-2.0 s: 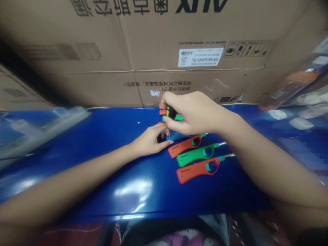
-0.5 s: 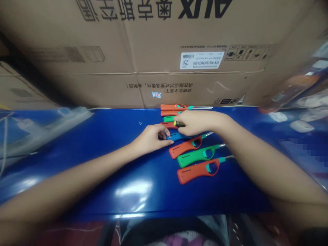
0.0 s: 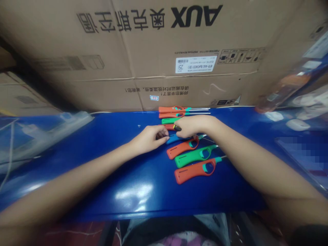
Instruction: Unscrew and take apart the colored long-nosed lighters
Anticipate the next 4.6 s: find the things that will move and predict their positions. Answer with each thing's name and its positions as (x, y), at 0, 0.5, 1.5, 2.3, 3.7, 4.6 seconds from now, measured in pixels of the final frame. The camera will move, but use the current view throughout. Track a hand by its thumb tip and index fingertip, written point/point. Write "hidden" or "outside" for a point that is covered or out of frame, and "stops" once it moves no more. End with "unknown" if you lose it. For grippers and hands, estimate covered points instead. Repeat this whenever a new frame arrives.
left hand: (168, 138)/(167, 138) (169, 138)/(166, 140) (170, 137)/(164, 140) (170, 135)/(165, 135) (169, 135)/(164, 137) (141, 122)/(136, 126)
right hand: (181, 136)/(183, 137) (181, 136)/(184, 137) (181, 143)/(182, 135) (183, 143)/(179, 134) (182, 142)/(179, 134) (181, 141)/(175, 131)

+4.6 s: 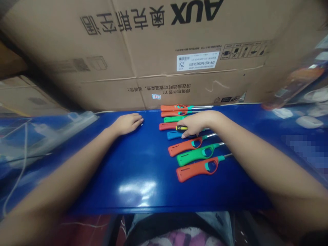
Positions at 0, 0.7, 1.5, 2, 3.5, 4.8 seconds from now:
black and yellow screwdriver: (181, 128) (211, 126) (211, 139) (211, 143) (224, 137) (256, 124)
bunch of orange, green and blue lighters: (196, 155) (198, 153) (198, 151) (197, 151) (197, 135) (247, 119)
left hand: (144, 120)/(139, 125) (192, 184)/(196, 142) (192, 175)/(191, 134) (191, 174)/(192, 136) (171, 124)/(172, 123) (172, 129)/(174, 124)
right hand: (183, 139)/(178, 129) (207, 140)/(200, 124) (220, 157)/(208, 138) (220, 154)/(215, 144) (223, 148)/(227, 145) (250, 133)/(259, 128)

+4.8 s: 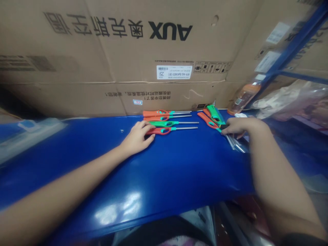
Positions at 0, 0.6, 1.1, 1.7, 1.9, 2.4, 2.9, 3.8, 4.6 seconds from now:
black and yellow screwdriver: (224, 127) (227, 123) (224, 114) (183, 128) (184, 129) (184, 129) (183, 130) (182, 129) (179, 133)
red long-nosed lighter: (163, 131) (162, 132) (165, 137) (164, 138) (164, 138) (164, 138) (164, 138) (175, 172) (177, 168)
green long-nosed lighter: (165, 124) (165, 124) (167, 127) (165, 128) (165, 128) (165, 128) (171, 143) (174, 157) (175, 156)
orange long-nosed lighter: (160, 119) (160, 119) (160, 119) (161, 119) (162, 119) (163, 121) (168, 133) (171, 146) (172, 145)
orange long-nosed lighter: (159, 114) (159, 114) (159, 114) (160, 114) (162, 115) (164, 116) (168, 126) (170, 137) (168, 138)
red-orange long-nosed lighter: hidden hidden hidden hidden hidden (165, 113) (167, 120) (164, 127) (165, 129)
left hand: (154, 135)/(156, 130) (157, 135)/(160, 130) (159, 139)/(163, 128) (149, 115)/(154, 112) (155, 118)/(159, 114) (164, 123)/(162, 115) (168, 137)/(163, 124) (177, 174)/(170, 136) (177, 177)/(175, 143)
right hand: (220, 134)/(226, 130) (217, 132)/(224, 130) (214, 118)/(220, 115) (179, 131)/(177, 124) (180, 131)/(177, 124) (181, 131)/(179, 128) (179, 132)/(175, 123) (178, 130)/(177, 127) (176, 136)/(173, 134)

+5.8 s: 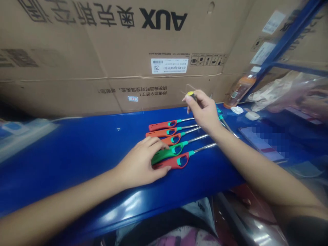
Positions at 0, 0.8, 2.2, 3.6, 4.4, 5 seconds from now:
black and yellow screwdriver: (192, 96) (168, 137) (164, 152) (151, 138) (154, 139) (156, 138)
red long-nosed lighter: (176, 162) (170, 164) (168, 165) (168, 159) stops
green long-nosed lighter: (171, 152) (150, 154) stops
left hand: (168, 168)/(169, 152) (161, 170)/(159, 167) (161, 172)/(164, 162) (161, 166)/(159, 161) (159, 166)/(161, 162) (159, 166)/(163, 160)
right hand: (186, 97)/(184, 105) (157, 135)/(157, 131) (154, 147)/(151, 150) (147, 141)/(143, 135) (151, 144)/(148, 139) (153, 139)/(147, 132)

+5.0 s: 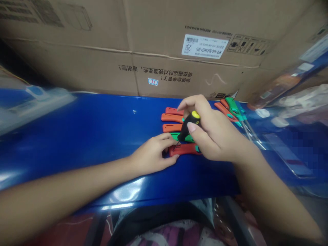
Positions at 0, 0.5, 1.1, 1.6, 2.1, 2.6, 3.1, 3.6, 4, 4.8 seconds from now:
left hand: (177, 155)/(181, 150) (177, 155)/(181, 149) (176, 154)/(179, 151) (177, 155)/(179, 151) (177, 155)/(180, 148) (177, 155)/(175, 154) stops
right hand: (186, 125)/(179, 115) (185, 118)/(184, 117) (173, 132)/(179, 125) (181, 127)/(178, 119) (184, 126)/(179, 115) (182, 127)/(182, 121) (180, 128)/(183, 122) (181, 135)/(178, 122) (184, 129)/(179, 118) (185, 130)/(185, 121)

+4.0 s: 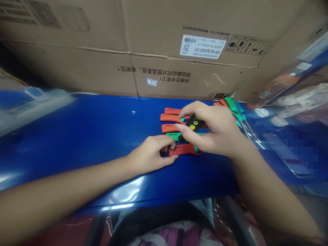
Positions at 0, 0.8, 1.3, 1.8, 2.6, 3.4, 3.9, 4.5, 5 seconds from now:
black and yellow screwdriver: (192, 126) (193, 125) (191, 124) (189, 124) (188, 125) (190, 125) (194, 122) (190, 146) (190, 147)
left hand: (176, 155)/(173, 154) (176, 155)/(172, 154) (176, 155)/(174, 154) (176, 155)/(172, 154) (176, 156)/(172, 154) (176, 155)/(173, 154) (176, 156)/(174, 153) (175, 156)/(171, 153) (174, 149)/(173, 151)
right hand: (182, 129)/(178, 118) (183, 130)/(183, 121) (182, 130)/(184, 122) (182, 132)/(179, 119) (185, 130)/(178, 121) (183, 131)/(179, 119) (181, 128)/(183, 117) (186, 158)/(194, 154) unknown

